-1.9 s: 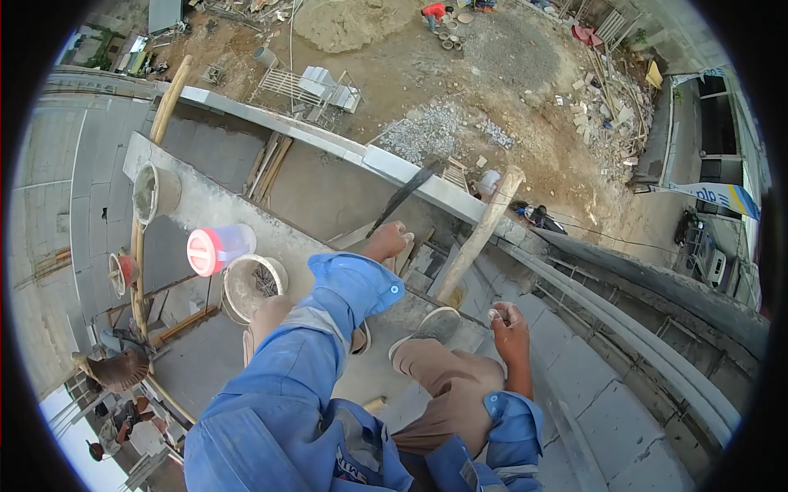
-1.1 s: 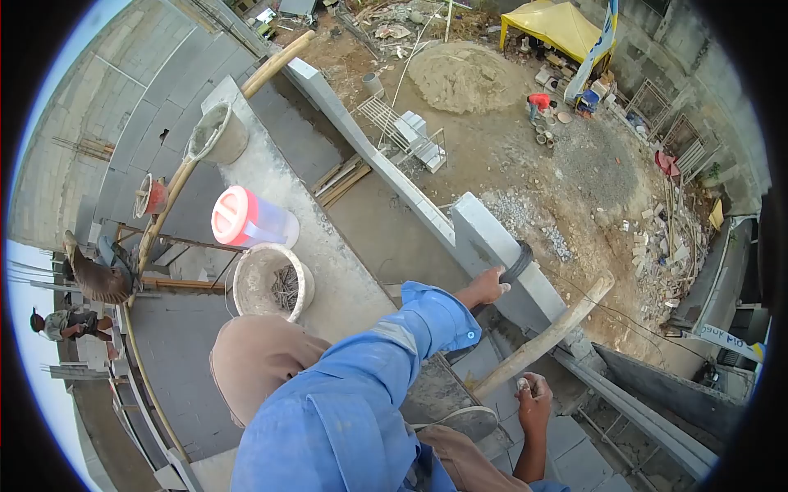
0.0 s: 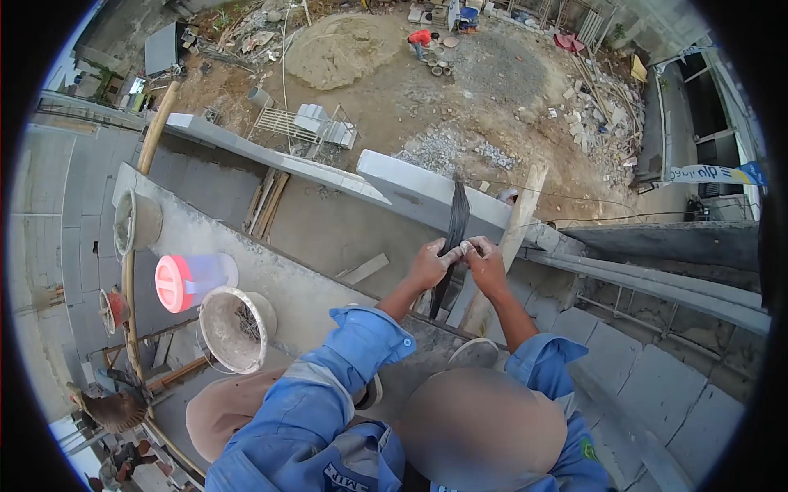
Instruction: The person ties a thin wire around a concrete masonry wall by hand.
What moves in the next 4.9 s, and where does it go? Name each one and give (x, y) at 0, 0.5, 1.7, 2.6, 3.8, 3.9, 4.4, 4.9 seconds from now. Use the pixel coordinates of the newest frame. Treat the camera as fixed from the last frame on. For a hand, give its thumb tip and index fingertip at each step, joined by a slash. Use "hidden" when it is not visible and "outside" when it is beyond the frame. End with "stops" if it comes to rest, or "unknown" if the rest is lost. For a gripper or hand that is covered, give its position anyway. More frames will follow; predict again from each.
left hand: (456, 250)/(452, 251) (458, 248)/(451, 265) (460, 258)/(450, 272) (463, 264)/(447, 281) (457, 260)/(455, 273) stops
right hand: (466, 245)/(463, 248) (471, 237)/(470, 240) (469, 250)/(471, 250) (473, 257)/(474, 258) (460, 272)/(466, 272) (459, 271)/(465, 273) (459, 275)/(465, 276) (464, 277)/(469, 278)

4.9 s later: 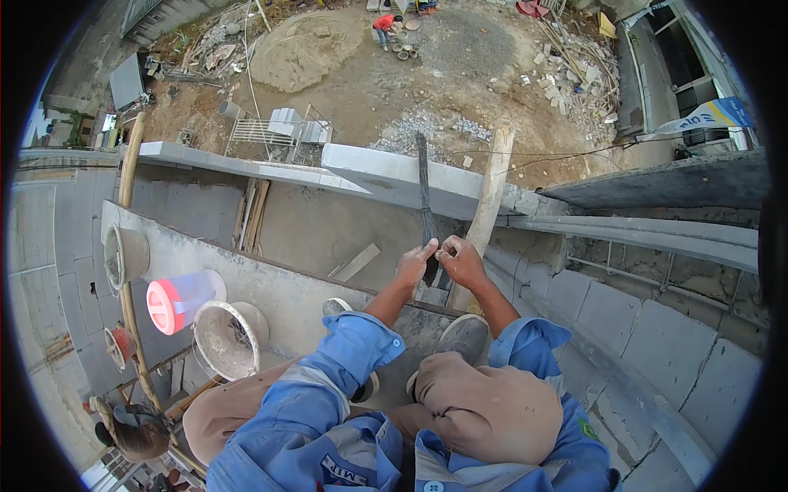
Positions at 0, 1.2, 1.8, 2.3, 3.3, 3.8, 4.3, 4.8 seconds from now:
bundle of dark tie wires: (428, 224) (430, 224) (430, 226) (430, 226) (432, 229) (423, 222) (419, 206) (427, 205)
left hand: (433, 240)/(433, 257) (434, 241)/(433, 255) (436, 240)/(434, 259) (434, 241)/(433, 255) (440, 245)/(430, 263) (433, 234)/(430, 242) (426, 191)/(420, 200) (435, 199)/(424, 209)
right hand: (440, 254)/(446, 254) (438, 254)/(444, 254) (445, 251)/(450, 252) (441, 253)/(447, 254) (443, 255)/(448, 253) (435, 253)/(437, 252) (428, 278)/(427, 272) (420, 295)/(417, 289)

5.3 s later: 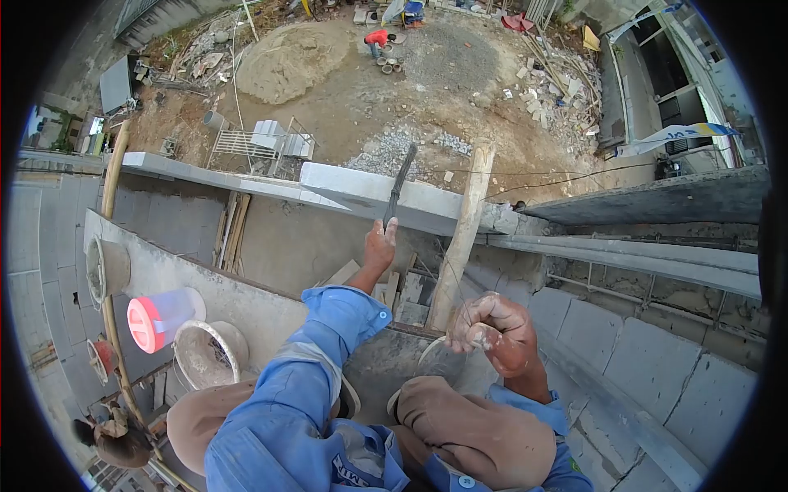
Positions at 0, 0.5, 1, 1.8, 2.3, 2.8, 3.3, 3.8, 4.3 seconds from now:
bundle of dark tie wires: (389, 214) (388, 192) (387, 180) (370, 209) stops
thin wire strand: (441, 277) (438, 324) (422, 320) (380, 331) (289, 264) (223, 159) (147, 205) (149, 189) (165, 157)
left hand: (395, 220)/(386, 229) (395, 198)/(380, 193) (387, 193)/(379, 170) (359, 289)/(365, 261) (220, 188)/(264, 167) (133, 122)/(147, 106) (105, 143)/(116, 128) (142, 172)/(161, 161) (173, 159)/(196, 154)
right hand: (481, 311)/(471, 310) (502, 323)/(499, 323) (477, 325)/(474, 322) (422, 337)/(419, 334) (316, 293)/(319, 291) (337, 211)/(344, 212) (357, 260)/(368, 240) (117, 128)/(125, 55) (151, 126)/(140, 70)

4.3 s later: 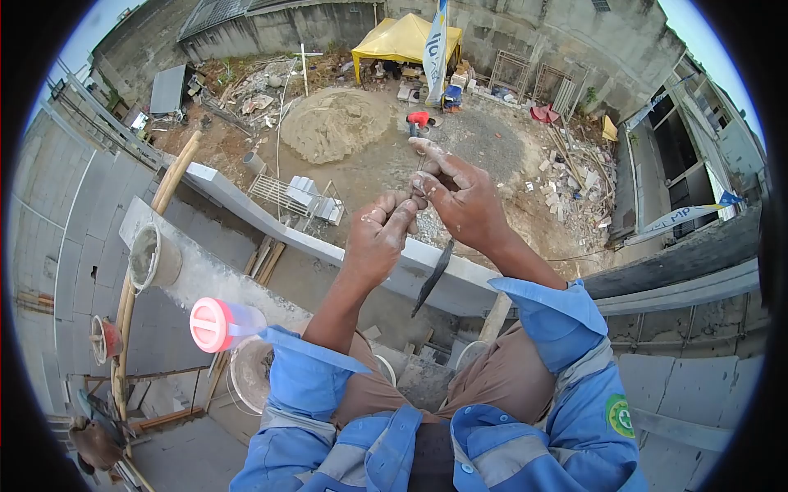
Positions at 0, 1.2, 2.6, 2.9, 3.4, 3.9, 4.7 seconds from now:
thin wire strand: (411, 203) (414, 225) (421, 228) (424, 228) (429, 220) (439, 223) (439, 236)
left hand: (409, 206)/(419, 209) (397, 232)/(399, 225) (401, 232)/(404, 224) (406, 233)/(410, 225) (410, 224)/(415, 217) (416, 224)/(420, 218) (422, 237)/(424, 230)
right hand: (423, 184)/(417, 143) (433, 227)/(430, 214) (438, 243)/(445, 241) (447, 240)/(444, 231) (448, 224)/(446, 229) (455, 226)/(452, 232) (453, 242)/(454, 239)

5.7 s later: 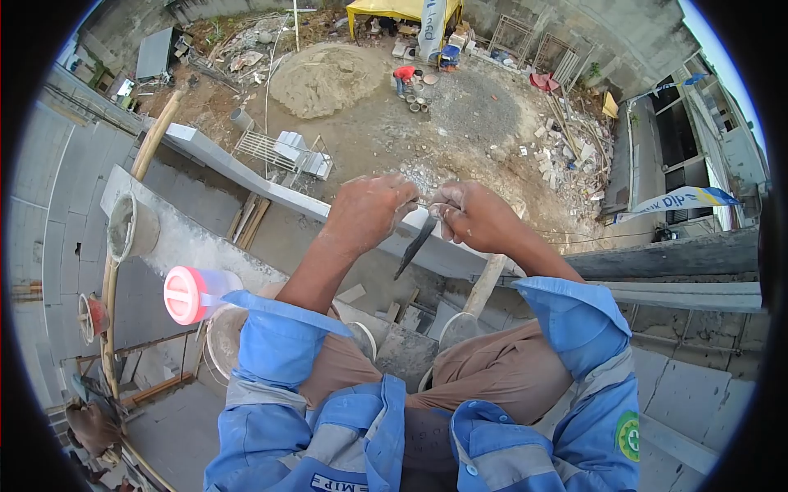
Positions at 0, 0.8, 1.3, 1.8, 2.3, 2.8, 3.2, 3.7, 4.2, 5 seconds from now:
thin wire strand: (425, 203) (397, 184) (397, 185) (397, 188) (393, 190) (378, 186) (381, 215) (405, 207) (448, 172) (416, 200)
left hand: (405, 207)/(406, 197) (342, 180)/(341, 171) (335, 171)/(334, 166) (353, 160)/(332, 136) (351, 136)/(321, 103) (346, 135)/(340, 110) (350, 132)/(350, 114) (364, 126)/(360, 119) (386, 129)/(372, 115) (348, 120)/(344, 107)
right hand: (438, 216)/(440, 220) (458, 198)/(456, 207) (466, 207)/(452, 211) (456, 200)/(444, 201) (444, 203)/(434, 205) (409, 210)/(395, 215) (421, 261)/(416, 263) (444, 252)/(444, 244) (516, 190)/(521, 193) (476, 258)/(473, 257)

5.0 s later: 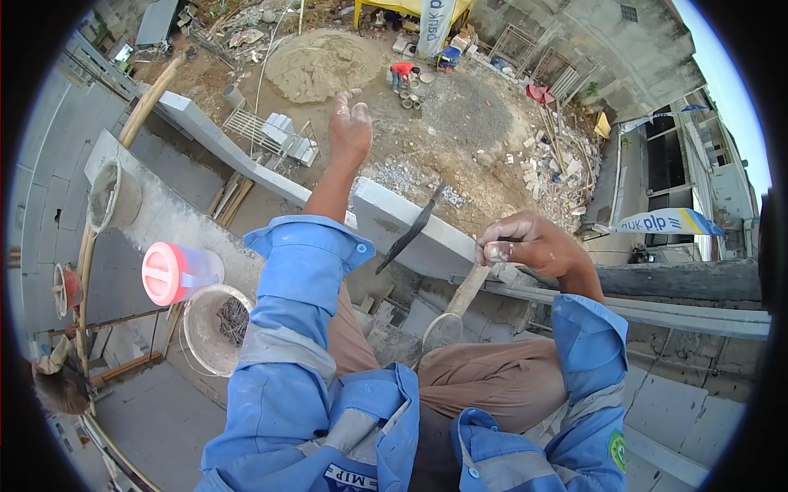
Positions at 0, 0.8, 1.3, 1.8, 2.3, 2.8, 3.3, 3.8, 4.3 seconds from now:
thin wire strand: (425, 197) (439, 149) (421, 170) (392, 183) (436, 170) (429, 142) (422, 144) (427, 138) (425, 145)
left hand: (360, 106)/(357, 92) (330, 91)/(330, 87) (312, 97)/(314, 91) (284, 87)/(285, 80) (297, 93)/(297, 86) (287, 94)/(278, 87) (271, 106)/(264, 99) (249, 105)/(244, 103) (238, 115)/(234, 115)
right hand: (485, 261)/(480, 259) (550, 180)/(545, 181) (558, 210)/(537, 218) (499, 270)/(489, 264) (545, 218)/(545, 214) (562, 183)/(556, 193) (575, 184)/(563, 187) (622, 195)/(602, 202) (633, 219)/(610, 224)

